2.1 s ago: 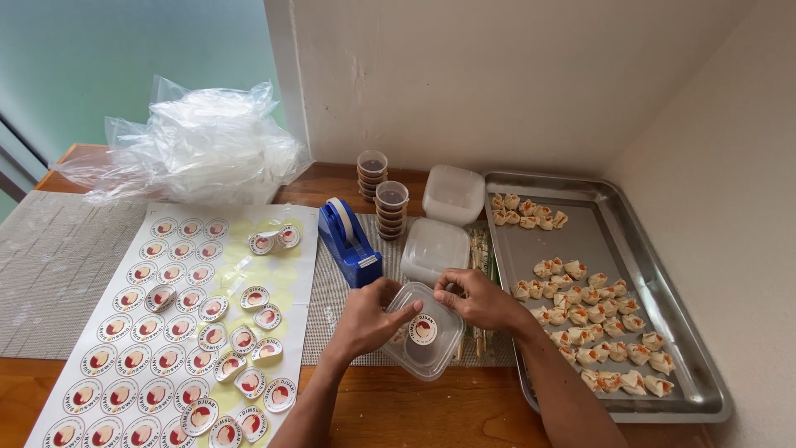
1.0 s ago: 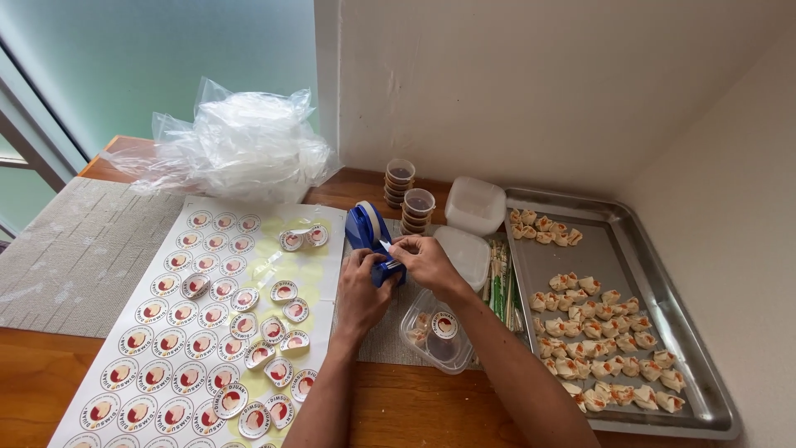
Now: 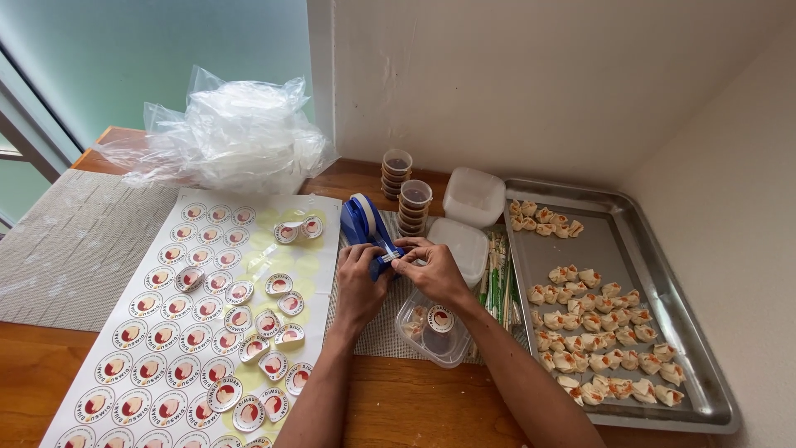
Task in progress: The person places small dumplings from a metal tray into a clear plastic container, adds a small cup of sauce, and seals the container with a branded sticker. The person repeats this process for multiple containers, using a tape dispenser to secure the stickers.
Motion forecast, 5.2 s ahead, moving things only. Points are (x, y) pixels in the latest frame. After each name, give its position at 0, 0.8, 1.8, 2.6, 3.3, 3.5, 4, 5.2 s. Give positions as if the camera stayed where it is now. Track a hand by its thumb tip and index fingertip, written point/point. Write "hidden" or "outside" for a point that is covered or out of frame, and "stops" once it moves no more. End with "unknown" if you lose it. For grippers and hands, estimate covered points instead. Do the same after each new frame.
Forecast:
clear lidded dumpling container with round sticker: (435, 327) (435, 327) (439, 340) (437, 296) stops
strip of clear tape: (392, 254) (398, 261) (452, 260) (451, 257) (447, 260) stops
left hand: (391, 272)/(383, 255) (394, 269)/(384, 254) (446, 327)/(432, 291) (445, 289)/(413, 263) (447, 290)/(416, 266) stops
right hand: (390, 263)/(393, 267) (394, 267)/(394, 269) (455, 264)/(451, 264) (457, 264)/(452, 256) (452, 266)/(449, 260) (454, 267)/(450, 262) (448, 267)/(445, 260) (446, 278)/(446, 242)

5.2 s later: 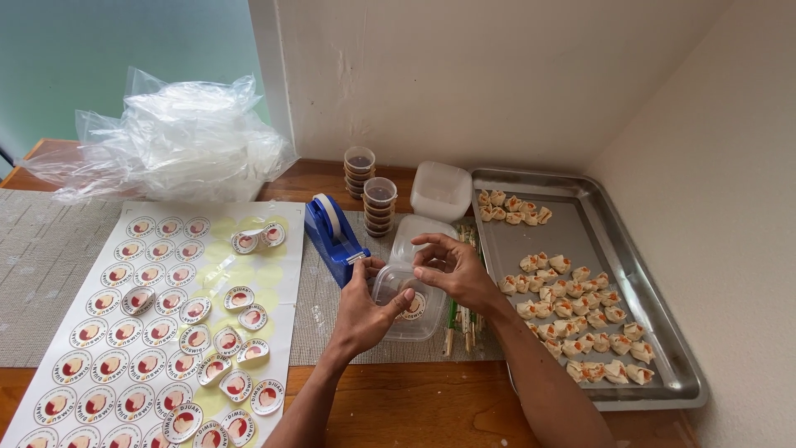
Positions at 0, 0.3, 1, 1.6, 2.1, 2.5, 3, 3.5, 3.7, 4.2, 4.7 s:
left hand: (418, 295)/(388, 268) (418, 299)/(389, 268) (415, 297)/(387, 267) (417, 300)/(388, 269) (422, 297)/(391, 269) (412, 288)/(397, 272) (417, 314)/(406, 272) (414, 303)/(414, 271) (406, 300)/(408, 270) (404, 314)/(409, 275) (405, 310)/(407, 275)
right hand: (414, 277)/(412, 241) (415, 275)/(417, 241) (412, 272)/(416, 268) (416, 272)/(421, 276) (416, 269)/(418, 276) (424, 272)/(406, 260) (425, 265)/(406, 264) (419, 294)/(405, 272) (426, 290)/(412, 272) (420, 294)/(404, 275) (424, 296)/(405, 275)

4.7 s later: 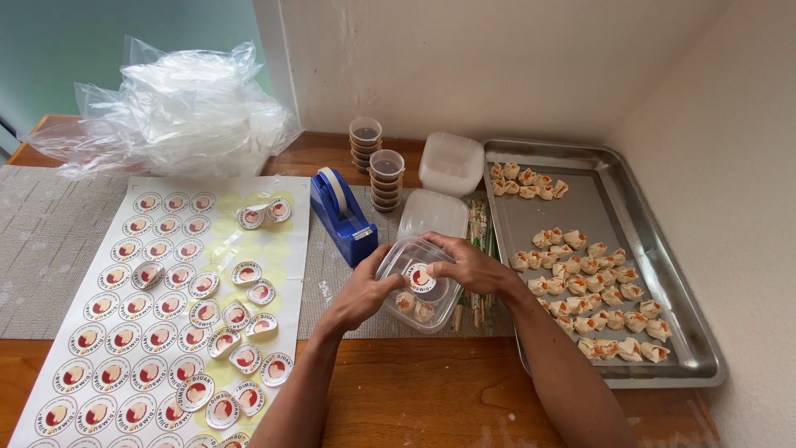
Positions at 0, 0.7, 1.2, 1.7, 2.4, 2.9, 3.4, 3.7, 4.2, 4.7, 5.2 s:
clear lidded dumpling container with round sticker: (420, 284) (405, 299) (402, 297) (402, 297) (402, 297) (402, 297) (402, 297) (402, 297) (406, 299) (413, 302) (418, 305)
strip of clear tape: hidden hidden hidden (354, 219) (362, 230) (375, 234) (411, 234) (415, 240) (418, 257) (418, 246) (411, 246)
left hand: (412, 289)/(414, 253) (367, 249)/(355, 232) (369, 247)/(359, 234) (369, 245)/(358, 232) (368, 245)/(357, 232) (366, 243)/(356, 231) (407, 278)/(411, 254) (408, 286)/(402, 249) (408, 280)/(396, 253) (400, 262)/(398, 261) (394, 271)/(396, 284)
right hand: (432, 274)/(413, 253) (413, 294)/(399, 255) (379, 245)/(375, 225) (358, 218)/(356, 226) (364, 244)/(366, 246) (374, 244)/(375, 246) (414, 237)/(407, 231) (416, 245)/(410, 237) (423, 265)/(410, 246) (423, 257)/(407, 228) (418, 256)/(402, 229)

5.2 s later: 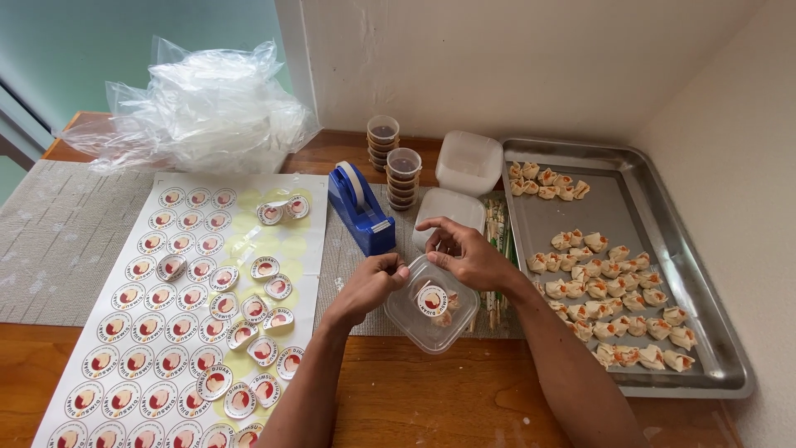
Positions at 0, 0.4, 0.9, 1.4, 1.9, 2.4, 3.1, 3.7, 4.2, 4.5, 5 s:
clear lidded dumpling container with round sticker: (430, 305) (428, 305) (422, 290) (420, 286) (421, 287) stops
left hand: (407, 271)/(408, 284) (426, 271)/(419, 261) (424, 277)/(415, 246) (418, 273)/(412, 247) (419, 276)/(412, 249) (421, 279)/(412, 251) stops
right hand: (431, 256)/(415, 228) (423, 257)/(413, 228) (429, 242)/(421, 238) (423, 246)/(416, 237) (419, 251)/(412, 238) (420, 257)/(414, 224) (422, 261)/(415, 225) (428, 255)/(420, 248) (423, 254)/(416, 253) (423, 252)/(411, 256) (421, 256)/(420, 262)

